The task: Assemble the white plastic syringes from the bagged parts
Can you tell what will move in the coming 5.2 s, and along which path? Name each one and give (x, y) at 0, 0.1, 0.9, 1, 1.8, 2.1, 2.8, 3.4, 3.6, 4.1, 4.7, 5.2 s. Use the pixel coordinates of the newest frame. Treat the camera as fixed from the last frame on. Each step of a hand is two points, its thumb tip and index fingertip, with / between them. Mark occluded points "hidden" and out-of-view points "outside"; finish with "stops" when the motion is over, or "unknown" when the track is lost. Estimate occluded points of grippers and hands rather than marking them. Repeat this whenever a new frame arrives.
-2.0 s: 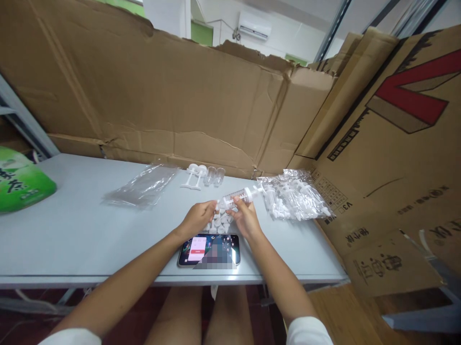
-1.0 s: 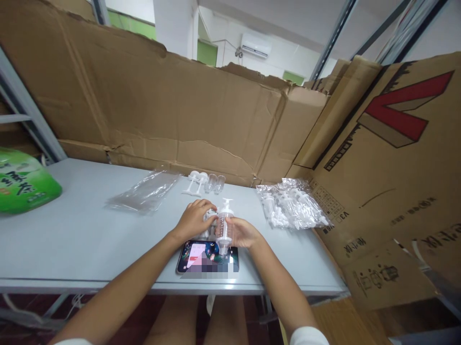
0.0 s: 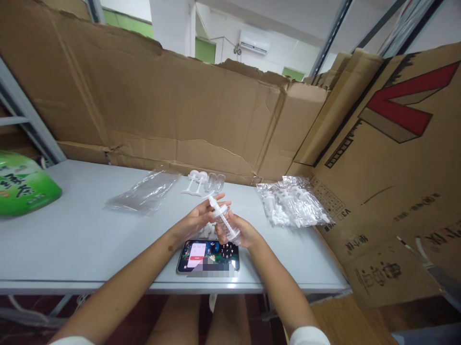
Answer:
clear syringe barrel: (228, 227) (229, 228) (230, 226) (231, 226) (238, 215) (239, 214) (237, 214) (238, 205) (238, 204) (232, 182) stops
white plunger with cap: (217, 208) (217, 208) (216, 208) (212, 206) (204, 182) (203, 176) (197, 177) stops
left hand: (214, 212)/(223, 196) (216, 214)/(222, 195) (209, 198)/(211, 195) (202, 192)/(204, 190) (202, 199)/(205, 198) (199, 192)/(201, 192) (190, 189)/(197, 186) (233, 223)/(236, 201) (231, 217)/(238, 203) (233, 198)/(234, 185) (231, 192)/(232, 183) (234, 192)/(233, 181)
right hand: (231, 211)/(217, 223) (230, 211)/(218, 224) (222, 219)/(218, 220) (222, 219)/(219, 221) (235, 205)/(235, 208) (236, 204)/(235, 208) (234, 205)/(234, 209) (247, 197)/(241, 199) (246, 197)/(241, 199) (260, 199)/(266, 191) (310, 208)/(332, 211) (311, 207)/(322, 204)

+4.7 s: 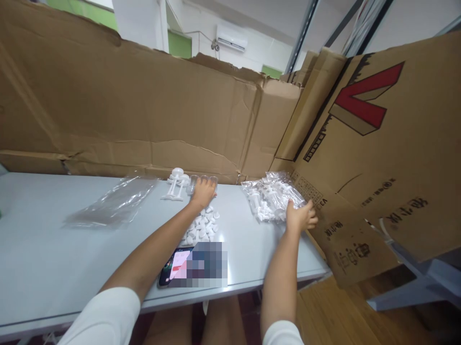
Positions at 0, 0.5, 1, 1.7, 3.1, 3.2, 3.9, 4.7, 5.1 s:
clear plastic parts bag: (287, 194) (282, 191) (274, 188) (223, 193) (210, 201) (210, 201) (216, 202) (202, 193) (211, 195)
clear syringe with white plunger: hidden hidden (274, 190) (226, 192) (211, 199) (211, 199) (217, 202) (207, 195) (214, 198)
left hand: (216, 193)/(216, 183) (218, 192)/(217, 181) (226, 195)/(225, 188) (196, 197)/(196, 182) (180, 194)/(190, 191) (180, 194)/(190, 191) (183, 194)/(194, 191) (173, 191)/(184, 184) (197, 208)/(197, 193)
right hand: (292, 201)/(312, 201) (293, 200)/(303, 196) (296, 195)/(295, 193) (246, 194)/(245, 193) (249, 191)/(244, 188) (247, 192)/(240, 189) (250, 190)/(243, 192) (230, 205)/(225, 201) (238, 196)/(233, 196)

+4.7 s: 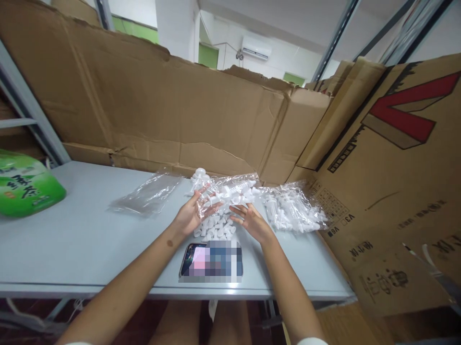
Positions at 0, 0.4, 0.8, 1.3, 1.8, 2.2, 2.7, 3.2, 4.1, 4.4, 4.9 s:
clear plastic parts bag: (229, 194) (236, 196) (241, 197) (247, 199) (246, 198) (247, 198) (247, 197) (249, 197) (253, 198) (253, 198) (250, 197)
clear syringe with white plunger: (229, 196) (234, 200) (239, 201) (244, 204) (243, 205) (243, 205) (244, 205) (244, 205) (249, 204) (249, 205) (244, 206)
left hand: (199, 189)/(208, 184) (219, 207)/(219, 193) (226, 213)/(225, 198) (214, 203)/(215, 193) (216, 210)/(222, 201) (218, 210)/(221, 204) (218, 209)/(219, 205) (217, 209)/(217, 209) (213, 206)/(212, 209) (222, 216)/(227, 206) (219, 213)/(221, 214)
right hand: (250, 209)/(245, 204) (258, 201)/(252, 200) (254, 203)/(252, 200) (247, 204)/(247, 200) (248, 205)/(248, 198) (249, 205)/(247, 198) (251, 205)/(248, 197) (252, 205)/(250, 197) (255, 202)/(255, 200) (255, 202)/(255, 200) (249, 205)/(248, 199)

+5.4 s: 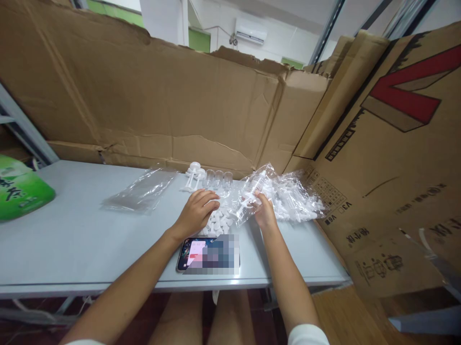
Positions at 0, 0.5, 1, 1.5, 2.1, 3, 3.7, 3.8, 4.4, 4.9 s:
clear syringe with white plunger: (249, 197) (251, 193) (252, 194) (249, 195) (244, 195) (232, 200) (186, 202) (183, 204) (185, 209) (179, 217)
left hand: (212, 208)/(219, 208) (211, 205)/(216, 208) (209, 205)/(214, 202) (226, 227)/(227, 228) (220, 213)/(223, 210) (217, 213)/(221, 201) (163, 218)/(162, 207) (158, 221)/(158, 210) (163, 222)/(166, 214) (189, 207)/(199, 202)
right hand: (255, 192)/(255, 192) (259, 192)/(260, 192) (263, 192)/(262, 192) (255, 193)/(254, 193) (252, 194)/(252, 193) (260, 191)/(260, 189) stops

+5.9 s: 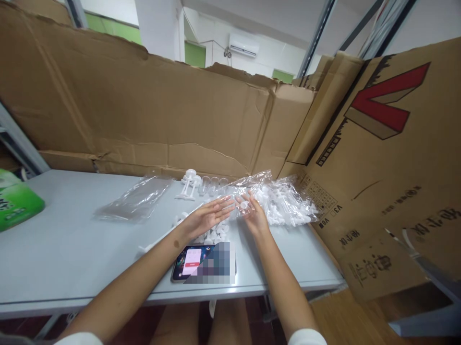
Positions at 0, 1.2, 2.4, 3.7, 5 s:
bunch of small white nozzles: (243, 205) (231, 204) (233, 206) (238, 205) (233, 208)
left hand: (220, 206)/(230, 198) (213, 202)/(223, 198) (211, 200)/(215, 198) (208, 201)/(213, 198) (217, 212)/(216, 213)
right hand: (252, 197)/(251, 192) (244, 201)/(246, 191) (245, 203)/(245, 194) (249, 201)/(251, 192) (242, 202)/(246, 190)

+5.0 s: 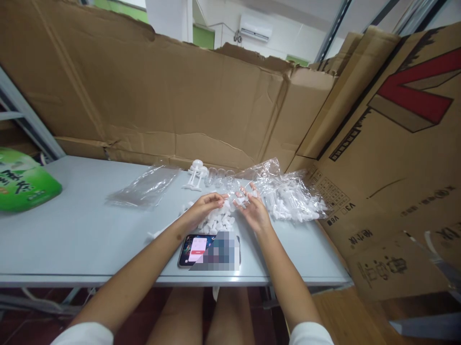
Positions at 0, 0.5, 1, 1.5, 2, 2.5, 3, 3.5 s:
left hand: (224, 203)/(223, 204) (224, 204)/(228, 201) (223, 202)/(221, 203) (223, 201)/(221, 203) (224, 203)/(229, 198) (225, 205)/(227, 203) (220, 201)/(223, 199) (215, 192)/(213, 188)
right hand: (249, 195)/(253, 183) (252, 194)/(254, 185) (246, 196)/(247, 189) (250, 194)/(250, 186) (253, 191)/(249, 185) (252, 191)/(249, 187) (259, 190)/(258, 185) (254, 192)/(250, 182)

